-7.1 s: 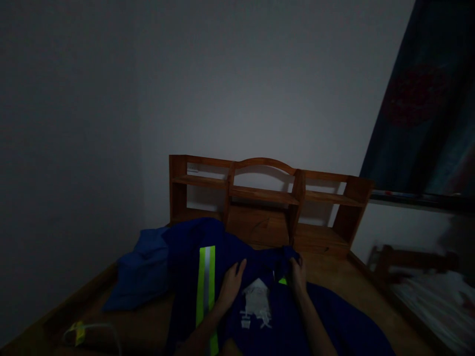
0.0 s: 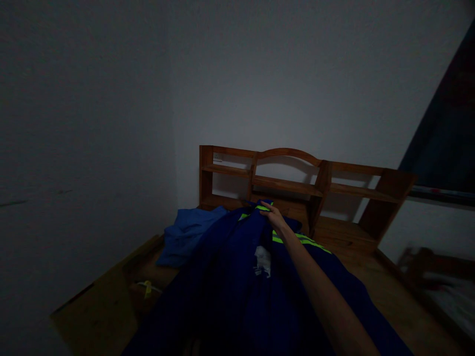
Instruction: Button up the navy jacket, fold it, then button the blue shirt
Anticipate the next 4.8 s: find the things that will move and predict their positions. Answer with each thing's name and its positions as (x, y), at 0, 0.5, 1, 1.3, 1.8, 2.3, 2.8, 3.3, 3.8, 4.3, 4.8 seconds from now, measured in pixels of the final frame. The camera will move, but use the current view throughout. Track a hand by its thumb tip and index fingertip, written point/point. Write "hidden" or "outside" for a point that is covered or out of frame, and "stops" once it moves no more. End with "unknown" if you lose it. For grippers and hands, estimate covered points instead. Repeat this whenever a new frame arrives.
navy jacket with reflective stripes: (256, 287) (256, 286) (264, 278) (272, 279) (278, 278) (275, 269) (273, 268) (278, 272) (279, 277) stops
right hand: (260, 213)/(260, 203) (261, 215)/(258, 205) (289, 242)/(291, 229) (331, 280)/(328, 266) (299, 245)/(293, 240) (290, 247)/(284, 246) (287, 242)/(281, 239) stops

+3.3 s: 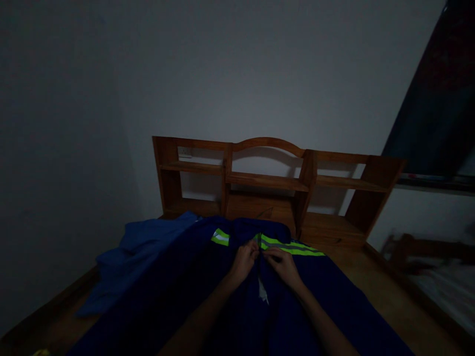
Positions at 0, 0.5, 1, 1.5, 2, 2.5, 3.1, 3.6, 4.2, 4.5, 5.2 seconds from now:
navy jacket with reflective stripes: (260, 295) (261, 303) stops
left hand: (256, 252)/(260, 251) (257, 254)/(260, 251) (258, 254)/(260, 251) (261, 256)/(261, 252) stops

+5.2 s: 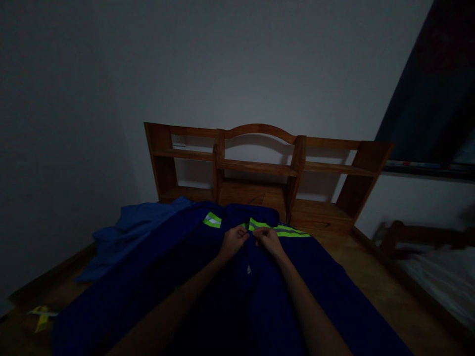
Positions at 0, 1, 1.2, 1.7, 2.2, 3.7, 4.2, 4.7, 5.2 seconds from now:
navy jacket with reflective stripes: (246, 276) (245, 264) (246, 254) (245, 263) (247, 265) (244, 270) stops
left hand: (249, 234)/(248, 235) (194, 193)/(190, 190) (206, 201)/(201, 189) (244, 226)/(246, 226) (251, 239)/(254, 232) (246, 239)/(250, 238) (253, 234)/(248, 241) (251, 240)/(247, 239) (254, 241)/(248, 239)
right hand: (254, 231)/(254, 235) (312, 212)/(313, 213) (301, 213)/(303, 204) (269, 231)/(264, 227) (268, 244)/(260, 244) (256, 238)/(255, 238) (253, 244)/(255, 242) (254, 243)/(254, 244) (255, 241)/(255, 242)

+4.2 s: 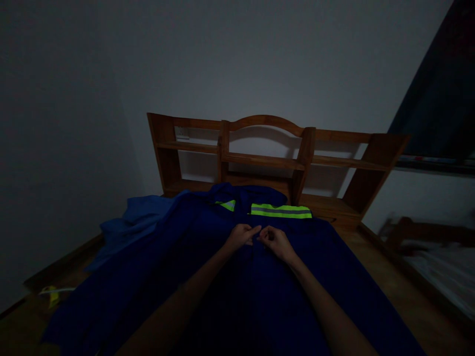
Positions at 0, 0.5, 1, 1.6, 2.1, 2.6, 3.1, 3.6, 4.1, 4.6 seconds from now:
navy jacket with reflective stripes: (252, 263) (252, 264) (253, 264) (254, 265) (254, 265) (249, 275) (249, 288) (250, 292) (246, 289) (248, 285)
left hand: (259, 228)/(254, 235) (257, 234)/(253, 233) (261, 235)/(254, 233) (259, 242)/(255, 238) (253, 235)/(254, 231) (249, 232)/(250, 238) (246, 285)/(247, 281) (250, 276)/(251, 281) (247, 282)/(252, 281) (250, 278)/(252, 281)
right hand: (259, 238)/(261, 236) (261, 236)/(260, 238) (262, 235)/(261, 236) (262, 235)/(262, 237) (263, 233)/(263, 236) (265, 265)/(260, 267) (266, 292)/(254, 284) (268, 287)/(261, 280) (261, 286)/(255, 280) (258, 283)/(258, 280)

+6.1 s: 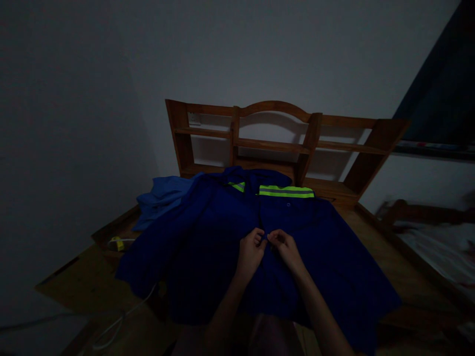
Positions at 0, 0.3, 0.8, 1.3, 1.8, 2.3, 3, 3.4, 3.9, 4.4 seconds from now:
left hand: (265, 240)/(266, 236) (264, 237)/(263, 233) (248, 286)/(249, 280) (254, 291)/(258, 287) (251, 291)/(253, 290) (251, 293)/(255, 289) (254, 294)/(257, 290) (258, 293)/(255, 290) (256, 293)/(254, 290) (261, 295)/(259, 291)
right hand: (270, 235)/(270, 239) (274, 231)/(271, 235) (284, 291)/(277, 291) (272, 298)/(265, 288) (271, 297)/(273, 299) (265, 298)/(262, 293) (266, 296)/(264, 291) (263, 298)/(262, 292) (271, 298)/(265, 295) (272, 292)/(269, 295)

